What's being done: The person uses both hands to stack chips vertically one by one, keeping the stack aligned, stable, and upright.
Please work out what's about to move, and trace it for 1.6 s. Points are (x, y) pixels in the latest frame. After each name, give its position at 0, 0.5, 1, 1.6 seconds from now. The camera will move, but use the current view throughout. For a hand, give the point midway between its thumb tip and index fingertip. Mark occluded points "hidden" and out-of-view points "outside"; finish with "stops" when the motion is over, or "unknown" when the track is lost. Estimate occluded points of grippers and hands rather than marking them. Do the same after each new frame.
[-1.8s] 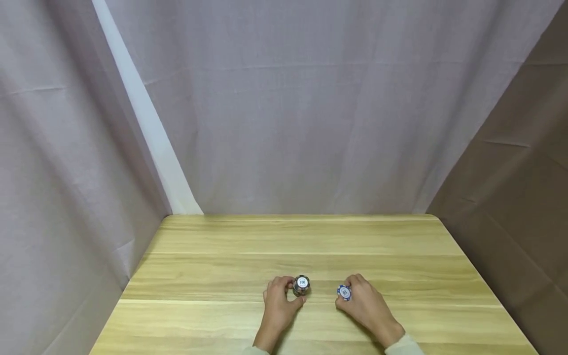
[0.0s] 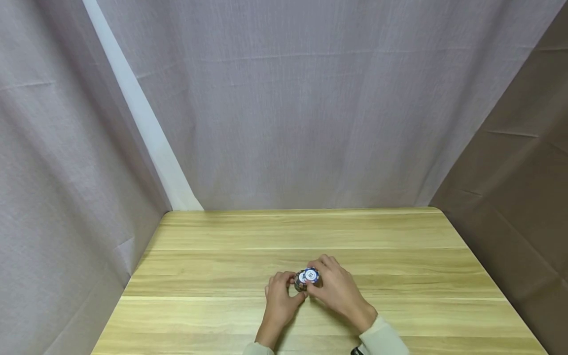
blue and white poker chip: (311, 274) (303, 276) (303, 277) (298, 279)
right hand: (318, 274) (310, 275) (309, 275) (307, 281)

